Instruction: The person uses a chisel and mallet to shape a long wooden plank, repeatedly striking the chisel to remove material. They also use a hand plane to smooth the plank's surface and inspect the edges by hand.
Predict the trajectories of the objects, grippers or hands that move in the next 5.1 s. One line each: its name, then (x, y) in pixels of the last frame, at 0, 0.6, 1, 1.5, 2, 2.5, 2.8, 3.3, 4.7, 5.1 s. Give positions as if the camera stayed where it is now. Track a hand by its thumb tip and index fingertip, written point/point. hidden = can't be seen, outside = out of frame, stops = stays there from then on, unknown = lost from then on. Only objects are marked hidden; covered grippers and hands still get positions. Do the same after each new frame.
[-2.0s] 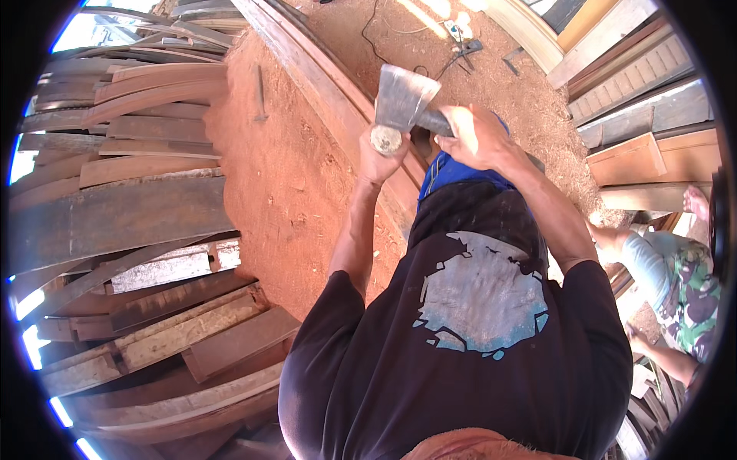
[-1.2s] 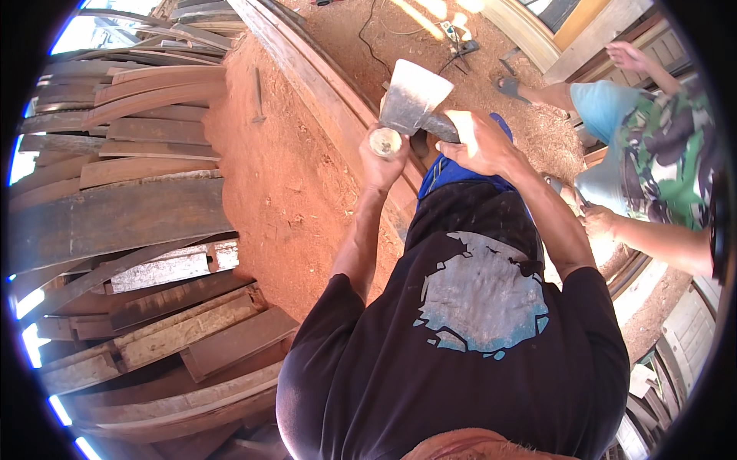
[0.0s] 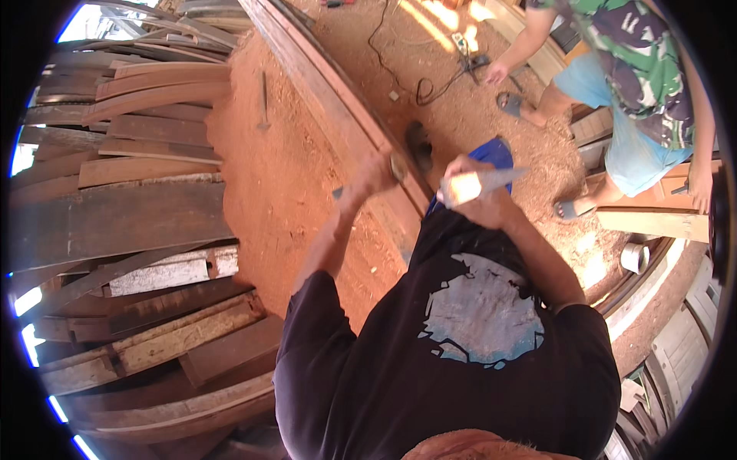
hatchet used as a mallet: (474, 184) (530, 93) (479, 109) (524, 90) (487, 123) (522, 97) (522, 99) (445, 129) (450, 161) (473, 143)
wooden-handled chisel: (378, 175) (418, 116) (430, 124) (431, 124) (435, 138) (393, 143) (392, 164) (377, 148) (411, 185) (405, 176)
left hand: (401, 174)/(394, 158) (446, 116)/(435, 106) (456, 131)/(447, 120) (456, 125)/(447, 117) (462, 150)/(456, 143) (420, 147)/(407, 138) (413, 167)/(407, 159) (403, 142)/(387, 137) (436, 187)/(431, 173) (429, 179)/(419, 170)
right hand: (443, 198)/(450, 183) (497, 109)/(505, 117) (472, 129)/(482, 120) (493, 110)/(500, 116) (478, 151)/(484, 141) (484, 126)/(487, 110) (464, 141)/(466, 125) (440, 173)/(441, 147) (458, 191)/(459, 177) (467, 192)/(462, 167)

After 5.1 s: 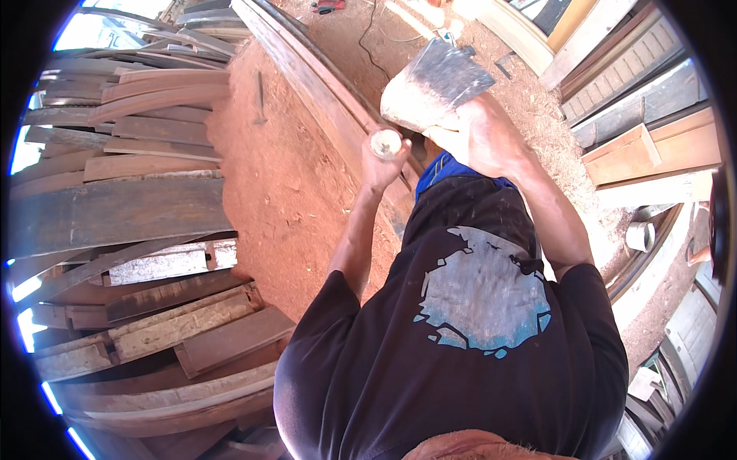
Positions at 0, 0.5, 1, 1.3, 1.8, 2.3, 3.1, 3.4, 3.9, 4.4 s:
hatchet used as a mallet: (435, 87) (432, 120) (536, 96) (510, 109) (516, 98) (454, 106) (440, 93) (486, 97) (512, 109) (512, 74)
wooden-handled chisel: (386, 144) (406, 155) (436, 131) (444, 137) (415, 111) (415, 124) (400, 107) (463, 113) (508, 151) (526, 108)
left hand: (410, 145)/(399, 138) (433, 147)/(429, 137) (460, 129)/(449, 119) (460, 136)/(451, 125) (437, 103)/(431, 98) (435, 116)/(431, 108) (422, 102)/(420, 94) (467, 103)/(476, 80) (401, 124)/(381, 104) (346, 138)/(324, 152)
right hand: (436, 134)/(428, 112) (442, 151)/(445, 134) (505, 109)/(510, 98) (488, 123)/(499, 118) (490, 103)/(497, 105) (450, 115)/(456, 106) (434, 102)/(444, 101) (477, 94)/(469, 100) (491, 108)/(492, 108) (510, 71)/(514, 69)

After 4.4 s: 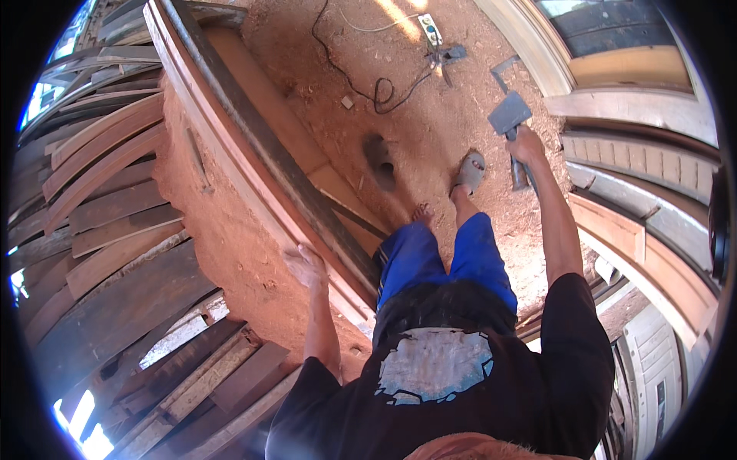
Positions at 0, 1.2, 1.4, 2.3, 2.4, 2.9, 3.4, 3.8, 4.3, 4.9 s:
hatchet used as a mallet: (511, 118) (490, 62) (484, 50) stops
wooden-handled chisel: (517, 170) (518, 91) (501, 82) stops
long grooved wooden plank: (248, 184) (248, 184) (248, 184) (263, 216) (266, 210) (225, 245) (209, 237) (216, 225) (215, 299) (122, 310)
left hand: (302, 245)/(282, 252) (307, 250)/(288, 258) (307, 240)/(285, 247) (389, 274)/(364, 272) (397, 277)/(376, 268) (364, 317)/(345, 302) (344, 305)/(325, 305) (359, 295)/(341, 293) (340, 343)/(340, 311) outside
right hand: (510, 143)/(516, 133) (495, 80)/(494, 64) (514, 116)/(510, 106) (376, 255)/(390, 244) (384, 248)/(393, 242) (358, 275)/(369, 265) (393, 233)/(398, 241) (391, 248)/(397, 254) (341, 315)/(342, 313) outside

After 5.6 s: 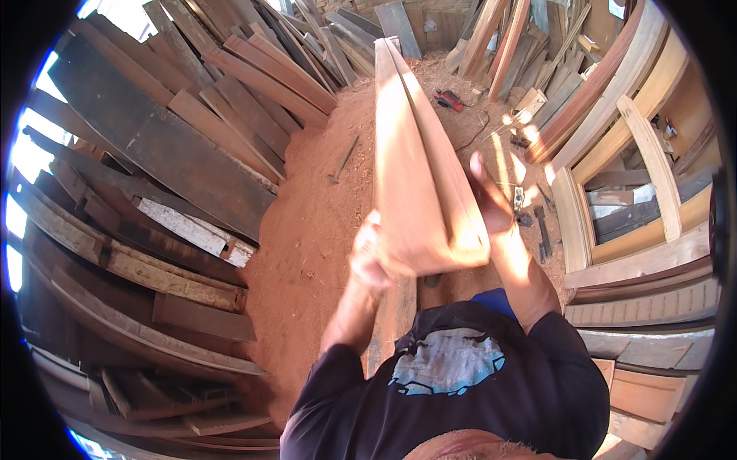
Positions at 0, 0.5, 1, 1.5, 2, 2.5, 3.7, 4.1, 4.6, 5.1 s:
long grooved wooden plank: (420, 172) (442, 191) (430, 199) (416, 185) (435, 116) (440, 109) (392, 193) stops
left hand: (373, 239)/(403, 201) (460, 286)/(473, 290) (436, 293)/(452, 291) (410, 290)/(444, 293) (374, 191)/(446, 167) (367, 177)/(437, 152) (401, 310)/(375, 291) (409, 283)/(388, 262) (403, 294)/(388, 269) (402, 296)/(391, 271)
right hand: (481, 156)/(428, 161) (469, 271)/(473, 262) (441, 288)/(453, 278) (418, 247)/(436, 231) (416, 246)/(431, 156) (405, 230)/(413, 159) (401, 277)/(408, 270) (451, 271)/(458, 274) (494, 252)/(497, 257) (511, 256)/(513, 262)

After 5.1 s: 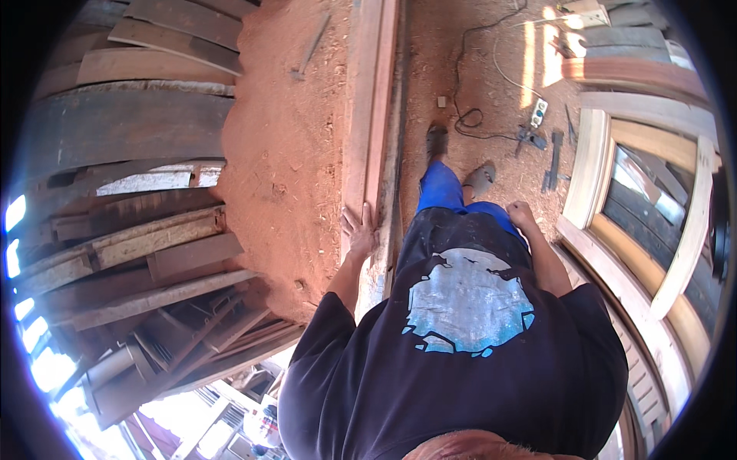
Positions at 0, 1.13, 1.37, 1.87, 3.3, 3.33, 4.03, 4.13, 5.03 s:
wooden hand plane: (561, 48) (561, 48) (561, 48) (561, 48) (535, 68) (533, 66) (508, 40) (518, 65) (538, 165)
left hand: (378, 231)/(366, 204) (378, 148)/(351, 133) (371, 155)/(349, 134) (388, 7)/outside (392, 11)/outside (394, 10)/outside (491, 17)/outside (494, 33)/(484, 5) (432, 173)/(522, 142)
right hand: (508, 204)/(508, 211) (528, 169)/(527, 176) (524, 146)/(522, 153) (553, 69)/(557, 74) (546, 64)/(543, 67) (542, 64)/(539, 69) (554, 39)/(497, 28) (553, 68)/(500, 58) (571, 196)/(514, 208)

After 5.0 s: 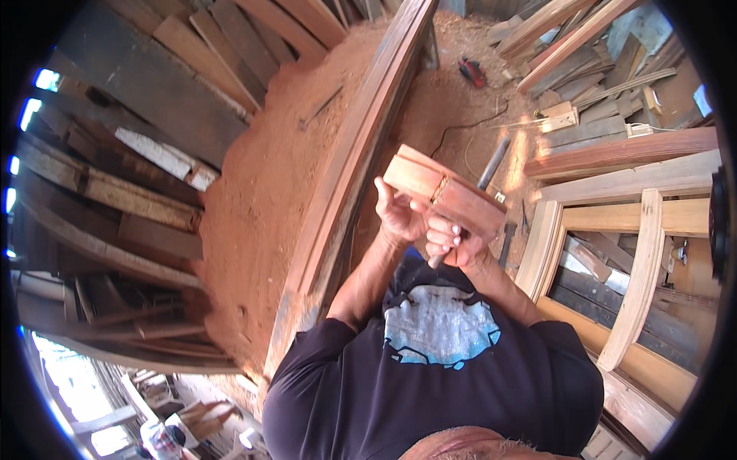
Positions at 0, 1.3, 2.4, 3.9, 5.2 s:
wooden hand plane: (446, 193) (345, 267) (333, 226) (336, 222) (379, 100)
left hand: (363, 182)/(427, 166) (306, 316)/(303, 296) (326, 254)/(312, 211) (332, 240)/(327, 201) (381, 111)/(377, 84)
right hand: (463, 202)/(416, 209) (331, 275)/(345, 271) (334, 242)/(340, 213) (336, 235)/(351, 202) (378, 110)/(390, 87)

